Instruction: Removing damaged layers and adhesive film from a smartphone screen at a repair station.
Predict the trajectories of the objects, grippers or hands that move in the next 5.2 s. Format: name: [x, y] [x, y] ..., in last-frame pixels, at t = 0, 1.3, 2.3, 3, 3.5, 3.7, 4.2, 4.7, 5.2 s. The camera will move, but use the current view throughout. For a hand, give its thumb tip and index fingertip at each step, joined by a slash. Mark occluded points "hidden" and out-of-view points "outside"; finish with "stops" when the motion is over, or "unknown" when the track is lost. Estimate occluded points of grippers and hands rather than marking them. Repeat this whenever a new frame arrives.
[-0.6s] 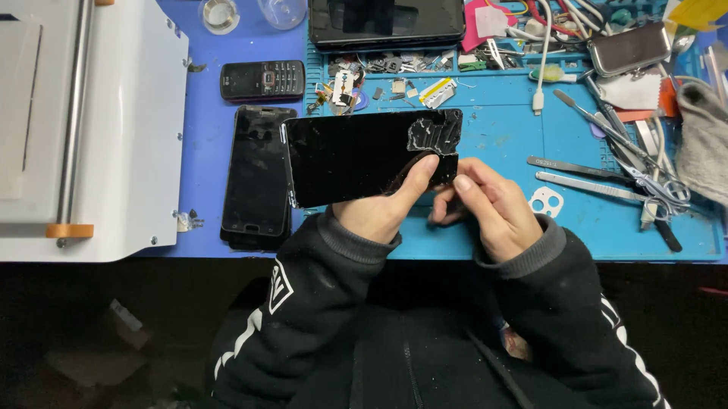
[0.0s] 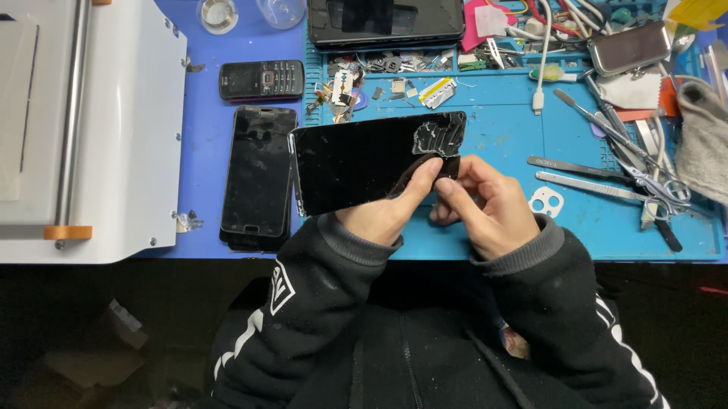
cracked black smartphone screen: [377, 162] [376, 160] [374, 160] [353, 146] [370, 157] [379, 163] [366, 158] [385, 160] [386, 164]
left hand: [435, 168]/[432, 159] [439, 170]/[431, 159] [434, 168]/[430, 157] [413, 152]/[414, 142] [433, 165]/[428, 147] [439, 171]/[435, 158] [428, 162]/[429, 156] [437, 164]/[437, 155] [420, 157]/[421, 144]
right hand: [444, 186]/[442, 190] [452, 185]/[449, 194] [451, 185]/[438, 184] [471, 172]/[458, 184] [450, 189]/[450, 183] [450, 186]/[450, 185] [467, 172]/[452, 180] [441, 194]/[461, 189] [446, 183]/[455, 168]

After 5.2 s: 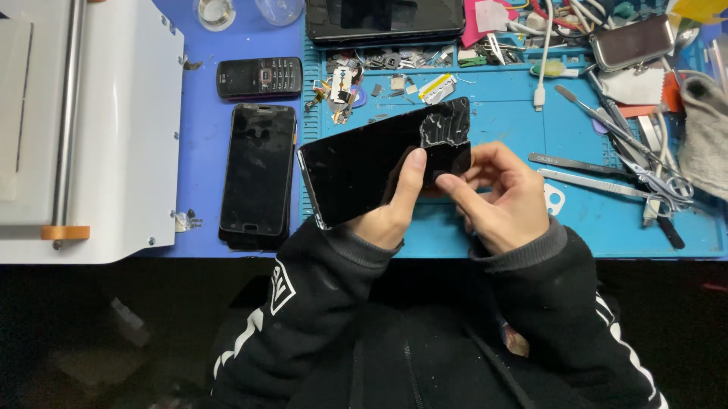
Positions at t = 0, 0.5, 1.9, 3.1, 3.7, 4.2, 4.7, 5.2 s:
cracked black smartphone screen: [386, 161] [393, 165] [389, 161] [388, 160] [393, 164] [389, 160] [389, 161] [345, 147]
left hand: [419, 155]/[421, 141] [428, 163]/[431, 148] [423, 158]/[426, 145] [424, 160]/[426, 147] [428, 162]/[432, 146] [425, 159]/[432, 145] [423, 159]/[436, 151] [388, 139]/[411, 133]
right hand: [446, 180]/[455, 165] [452, 179]/[453, 161] [474, 169]/[456, 150] [471, 169]/[455, 160] [467, 172]/[460, 165] [465, 171]/[454, 158] [450, 178]/[454, 158] [481, 172]/[462, 162]

